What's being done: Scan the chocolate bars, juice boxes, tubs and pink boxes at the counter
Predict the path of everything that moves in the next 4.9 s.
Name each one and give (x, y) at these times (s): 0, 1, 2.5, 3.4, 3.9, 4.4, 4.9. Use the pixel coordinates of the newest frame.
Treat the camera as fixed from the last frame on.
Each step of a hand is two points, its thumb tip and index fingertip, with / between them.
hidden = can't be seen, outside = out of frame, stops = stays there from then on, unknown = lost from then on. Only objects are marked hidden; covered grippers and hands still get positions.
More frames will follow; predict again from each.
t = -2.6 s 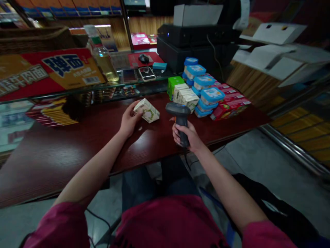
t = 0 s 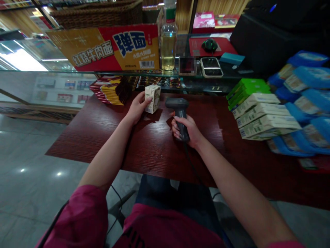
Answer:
dark gray barcode scanner: (179, 112) (181, 111) (210, 127) (326, 183) (189, 109) (192, 105) (189, 108)
white juice box: (152, 99) (141, 101) (97, 98) stops
white juice box: (270, 127) (270, 127) (270, 127) (248, 137) (154, 93) (162, 97) (163, 99)
left hand: (152, 98)/(153, 92) (154, 103)/(129, 82) (134, 111)/(118, 97) (235, 137)/(248, 126) (150, 93)/(148, 82) (155, 97)/(155, 85) (163, 106)/(164, 93)
right hand: (174, 117)/(173, 115) (175, 116)/(174, 115) (202, 135)/(199, 128) (307, 187)/(293, 169) (185, 112)/(182, 112) (189, 107)/(184, 108) (184, 112)/(181, 112)

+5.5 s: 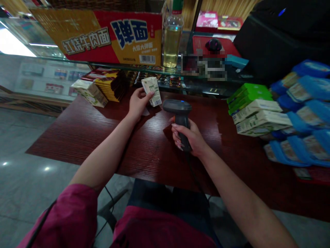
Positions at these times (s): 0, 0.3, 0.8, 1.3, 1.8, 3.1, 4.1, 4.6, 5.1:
dark gray barcode scanner: (180, 116) (179, 116) (190, 112) (188, 112) (184, 116) (286, 165) (260, 149) (178, 105) (182, 108)
white juice box: (152, 92) (152, 91) (149, 91) (149, 89) (111, 103) (105, 96) stops
white juice box: (263, 123) (263, 123) (263, 123) (263, 123) (263, 123) (263, 123) (211, 116) (144, 88) (143, 87)
left hand: (154, 92)/(148, 89) (153, 91)/(149, 88) (139, 89)/(141, 87) (157, 96)/(143, 83) (120, 110)/(100, 96) (230, 128)/(230, 111) (204, 120)/(205, 111) (138, 81)/(150, 88) (152, 93)/(140, 82)
right hand: (172, 125)/(173, 121) (170, 126)/(172, 122) (182, 117)/(182, 114) (178, 119)/(180, 114) (174, 123)/(178, 118) (269, 169)/(262, 156) (246, 154)/(242, 145) (174, 108)/(170, 107) (177, 112)/(173, 110)

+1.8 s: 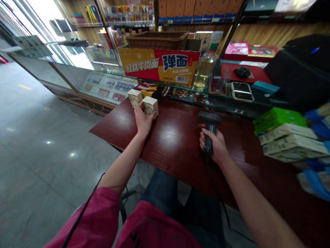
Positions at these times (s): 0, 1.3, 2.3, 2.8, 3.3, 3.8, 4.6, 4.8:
dark gray barcode scanner: (210, 125) (318, 190) (285, 167) (205, 116) (208, 119) (213, 119) (205, 121) (206, 121)
white juice box: (150, 107) (146, 101) stops
white juice box: (291, 149) (291, 149) (235, 130) (177, 100) (177, 98) (191, 107) (184, 102) (183, 102)
left hand: (154, 113)/(144, 101) (255, 146)/(255, 129) (227, 133)/(229, 126) (173, 94)/(180, 100) (182, 104)/(173, 95) (187, 117)/(190, 103) (184, 103)/(182, 103) (182, 103)/(179, 99)
right hand: (201, 129)/(203, 127) (296, 188)/(290, 178) (269, 167)/(266, 161) (201, 117)/(197, 117) (203, 121)/(199, 119) (208, 121)/(205, 120) (200, 124)/(196, 124) (201, 124)/(197, 123)

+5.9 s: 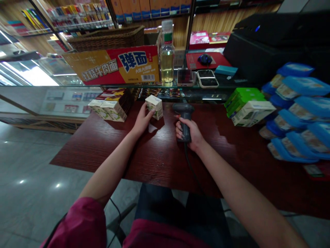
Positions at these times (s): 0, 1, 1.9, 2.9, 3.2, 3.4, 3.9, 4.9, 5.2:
dark gray barcode scanner: (184, 116) (178, 122) (255, 142) (226, 135) (181, 114) (183, 113) (185, 114) (180, 118) (181, 118)
white juice box: (155, 107) (97, 116) stops
white juice box: (254, 114) (254, 114) (254, 114) (178, 108) (156, 102) (156, 101) (161, 103) (156, 103) (156, 103)
left hand: (155, 110)/(151, 101) (108, 121)/(90, 118) (204, 130)/(206, 114) (174, 110)/(175, 100) (153, 103)/(151, 94) (151, 101)/(150, 93) (160, 105)/(152, 95) (156, 101)/(154, 99) (157, 102)/(151, 98)
right hand: (179, 118)/(178, 117) (173, 125)/(173, 124) (245, 146)/(240, 139) (222, 140)/(218, 137) (177, 117)/(175, 116) (179, 117)/(177, 117) (182, 116)/(179, 116) (177, 123)/(175, 123) (178, 122)/(175, 121)

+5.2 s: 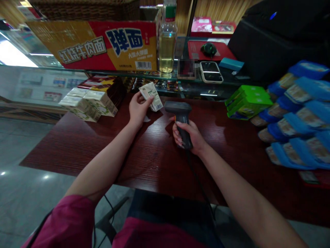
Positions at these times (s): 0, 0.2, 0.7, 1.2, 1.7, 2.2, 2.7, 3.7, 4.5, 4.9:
dark gray barcode scanner: (180, 117) (184, 115) (183, 118) (183, 119) (181, 120) (180, 120) (181, 120) (261, 136) (275, 140) (257, 132)
white juice box: (151, 96) (145, 96) (139, 108) (135, 106) (137, 111) (101, 120) (95, 110) (97, 112) stops
green box: (250, 104) (250, 104) (250, 104) (250, 104) (250, 104) (250, 104) (250, 104) (250, 104) (247, 111) (204, 107)
left hand: (153, 96)/(146, 90) (152, 103)/(138, 89) (143, 115)/(137, 103) (138, 107)/(127, 101) (148, 116)/(130, 103) (114, 127)/(91, 118) (108, 120)/(78, 113) (232, 113)/(237, 95) (230, 120)/(233, 108) (195, 110)/(197, 106)
right hand: (176, 122)/(173, 120) (179, 120)/(175, 118) (177, 123)/(176, 120) (178, 124)/(176, 120) (176, 124)/(174, 122) (175, 125)/(174, 123) (176, 125)/(174, 123) (258, 137)/(247, 132) (270, 141)/(258, 136) (252, 136)/(241, 130)

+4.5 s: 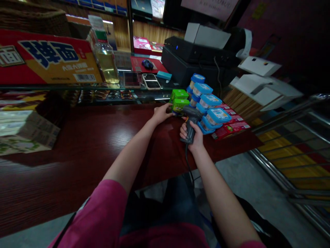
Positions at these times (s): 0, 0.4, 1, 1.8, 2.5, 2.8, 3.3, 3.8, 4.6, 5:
dark gray barcode scanner: (192, 120) (183, 118) (142, 119) (139, 122) (137, 131) (139, 132) (138, 133) (164, 121) (191, 112) (186, 116)
green box: (180, 106) (152, 108) (107, 106) (108, 107) outside outside outside stops
green box: (180, 96) (180, 96) (180, 96) (180, 96) (180, 96) (180, 96) (180, 96) (180, 96) (181, 97) (145, 108)
left hand: (173, 115)/(173, 106) (146, 112)/(147, 109) (99, 113)/(104, 113) (100, 110)/(105, 113) outside outside (13, 161)/outside (31, 156)/outside (173, 107)/(172, 102) (140, 111)/(134, 105)
right hand: (189, 121)/(185, 120) (180, 121)/(176, 119) (140, 123)/(140, 126) (137, 129)/(136, 129) (135, 136)/(133, 136) (134, 138)/(133, 136) (133, 138)/(133, 138) (160, 126)/(157, 125) (187, 112)/(184, 113) (183, 119)/(178, 119)

